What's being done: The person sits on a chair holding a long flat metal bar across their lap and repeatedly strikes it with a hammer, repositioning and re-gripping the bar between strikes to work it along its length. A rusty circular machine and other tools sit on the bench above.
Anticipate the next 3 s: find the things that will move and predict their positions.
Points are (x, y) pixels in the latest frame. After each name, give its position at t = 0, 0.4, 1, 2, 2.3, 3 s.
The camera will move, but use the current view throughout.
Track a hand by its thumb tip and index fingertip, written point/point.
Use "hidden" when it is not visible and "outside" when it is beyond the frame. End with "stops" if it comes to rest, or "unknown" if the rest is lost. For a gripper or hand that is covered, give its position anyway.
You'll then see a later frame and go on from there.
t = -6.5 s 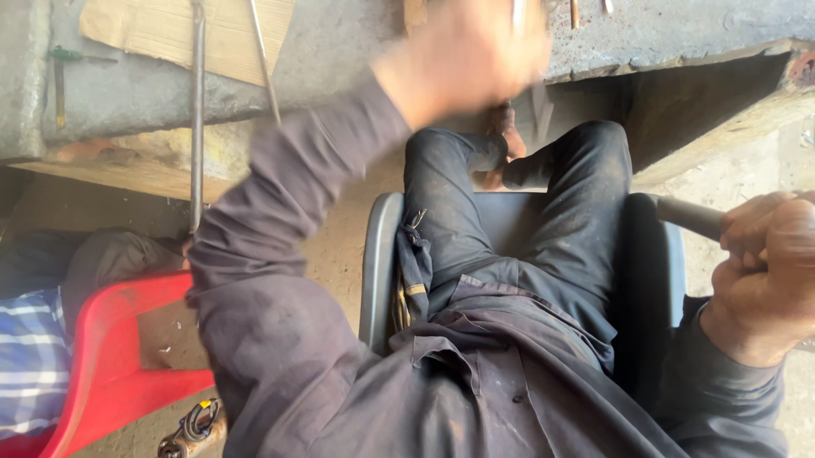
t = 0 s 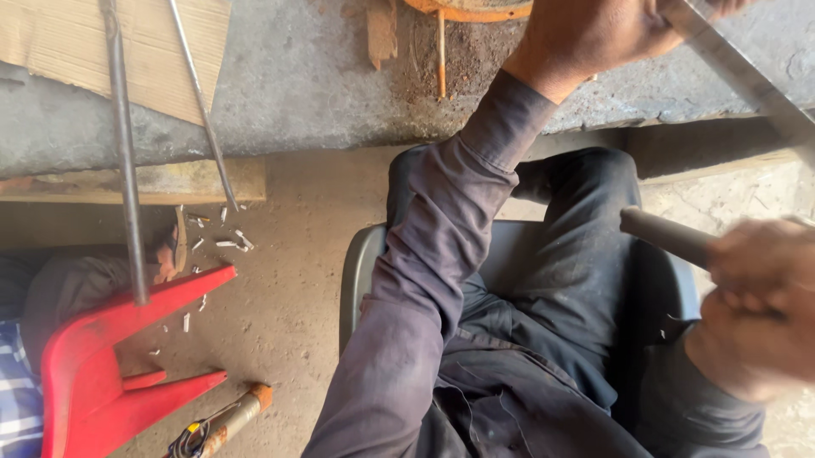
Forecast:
dark short-handled sledgehammer: (739, 263) (733, 292) (723, 329) (608, 272) stops
long flat metal bar: hidden (680, 101) (560, 108) (566, 54) stops
right hand: (803, 258)/(781, 298) (814, 311)/(778, 345) (781, 317)/(736, 342) (600, 232)/(615, 251) stops

